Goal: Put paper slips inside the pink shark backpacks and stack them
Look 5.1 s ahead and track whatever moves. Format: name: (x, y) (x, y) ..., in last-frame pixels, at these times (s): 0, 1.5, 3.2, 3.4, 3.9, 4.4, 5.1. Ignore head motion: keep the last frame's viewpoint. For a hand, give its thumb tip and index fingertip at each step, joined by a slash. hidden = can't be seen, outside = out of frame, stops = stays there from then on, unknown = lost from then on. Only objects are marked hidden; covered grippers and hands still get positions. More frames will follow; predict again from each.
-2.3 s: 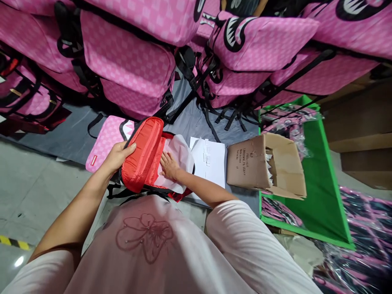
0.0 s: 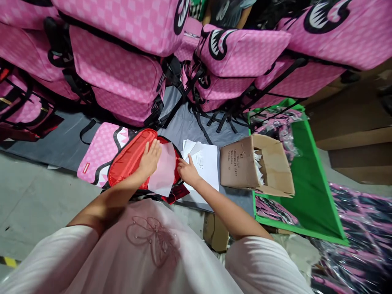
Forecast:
white paper sheet: (164, 169) (164, 161) (164, 163) (164, 162) (160, 163) (161, 157) (162, 166)
left hand: (153, 153)/(159, 143) (169, 175)/(172, 164) (177, 179)/(172, 184) (175, 181)/(173, 184) (175, 184)/(174, 185) (168, 178)/(173, 174) (128, 149)/(123, 152)
right hand: (179, 170)/(177, 172) (181, 173)/(180, 176) (180, 173)/(179, 176) (180, 173)/(177, 176) (164, 160)/(167, 149) (164, 157)/(164, 149) (135, 173)/(133, 168)

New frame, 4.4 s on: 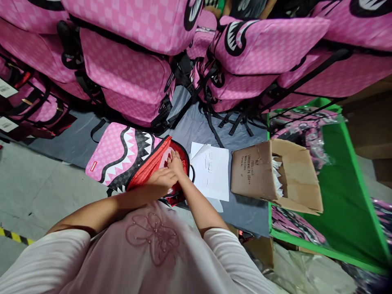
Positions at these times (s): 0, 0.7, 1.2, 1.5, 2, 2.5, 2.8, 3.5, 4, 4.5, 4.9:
pink shark backpack: (136, 163) (138, 166) (138, 166) (138, 165) (138, 164) (138, 163) (140, 162) (142, 167) (153, 169) (151, 175) (146, 172)
white paper sheet: (167, 159) (167, 168) (167, 168) (167, 168) (167, 168) (167, 168) (167, 168) (167, 168) (167, 168) hidden hidden
left hand: (172, 182)/(177, 178) (131, 151)/(126, 153) (130, 152)/(126, 152) (132, 152)/(127, 152) (131, 151)/(127, 152) (131, 149)/(128, 151) (129, 148)/(127, 148) (138, 151)/(135, 152) (135, 149)/(131, 153) (148, 182)/(145, 182) (139, 197)/(137, 190)
right hand: (169, 159)/(169, 151) (138, 175)/(136, 170) (125, 181)/(125, 176) (123, 180)/(124, 177) (129, 178)/(130, 177) (126, 189)/(127, 190) (121, 194)/(123, 195) (171, 200)/(168, 191) (167, 204)/(163, 204) (183, 204)/(178, 199) (182, 204)/(180, 197)

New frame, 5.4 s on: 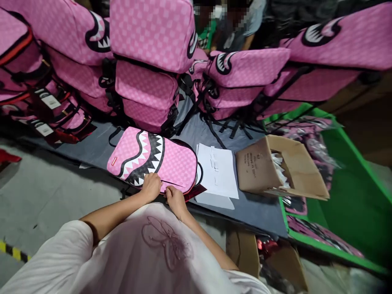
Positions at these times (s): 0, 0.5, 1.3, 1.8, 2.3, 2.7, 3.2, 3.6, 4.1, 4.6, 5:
pink shark backpack: (153, 162) (150, 159) (152, 157) (152, 157) (151, 156) (158, 154) (161, 166) (156, 166) (135, 180) (158, 161) (153, 156)
left hand: (161, 181)/(159, 184) (147, 173)/(151, 167) (144, 176)/(150, 164) (146, 177)/(152, 164) (145, 177)/(151, 165) (129, 166)/(137, 150) (136, 164)/(141, 158) (121, 152)/(125, 136) (134, 146)/(132, 152) (153, 119)/(153, 124) (173, 109)/(177, 109)
right hand: (166, 188)/(163, 192) (161, 180)/(160, 181) (164, 189)/(162, 187) (152, 183)/(152, 182) (175, 193)/(171, 190) (182, 173)/(177, 170) (208, 134)/(214, 147) (197, 121)/(198, 132) (184, 126)/(184, 134) (210, 114)/(202, 120) (191, 114)/(183, 112)

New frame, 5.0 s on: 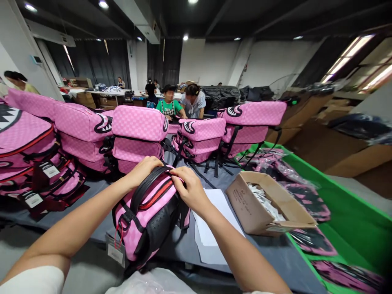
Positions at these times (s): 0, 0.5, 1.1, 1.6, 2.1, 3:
left hand: (161, 172)/(164, 171) (165, 172)/(161, 168) (164, 167)/(164, 156) (168, 171)/(163, 154) (161, 164)/(157, 156) (163, 174)/(167, 157)
right hand: (174, 176)/(168, 174) (165, 173)/(167, 175) (168, 175)/(169, 175) (171, 174)/(172, 176) (183, 177)/(182, 184) (166, 212)/(167, 223)

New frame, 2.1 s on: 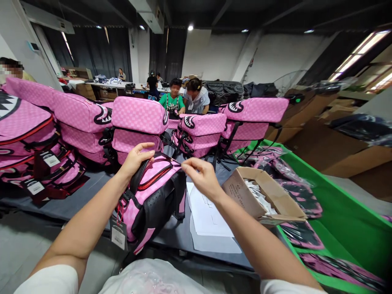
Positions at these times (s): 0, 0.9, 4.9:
pink shark backpack: (152, 200) (170, 204) (216, 102)
left hand: (160, 153)/(156, 145) (161, 161)/(165, 146) (192, 110)/(190, 95)
right hand: (180, 166)/(179, 172) (163, 197)/(163, 207) unknown

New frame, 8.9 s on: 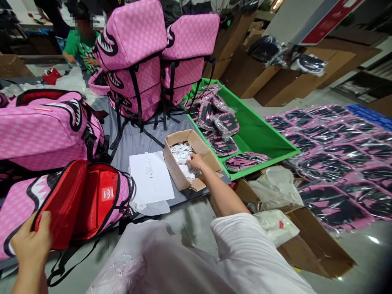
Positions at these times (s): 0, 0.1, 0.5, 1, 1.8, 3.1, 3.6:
pink shark backpack: (66, 206) (60, 210) (59, 218) (44, 217) (44, 216) (64, 205) hidden
small white packet: hidden (188, 160) (157, 150) hidden hidden hidden hidden
left hand: (48, 212)/(46, 216) (48, 212)/(45, 212) (42, 205)/(47, 199) outside/(10, 220) outside (2, 226)/outside unknown
right hand: (188, 160)/(192, 158) (189, 158)/(193, 157) (155, 152)/(160, 151) (83, 203)/(80, 205) (88, 181)/(88, 180) (163, 174)/(168, 175) (165, 173)/(169, 173)

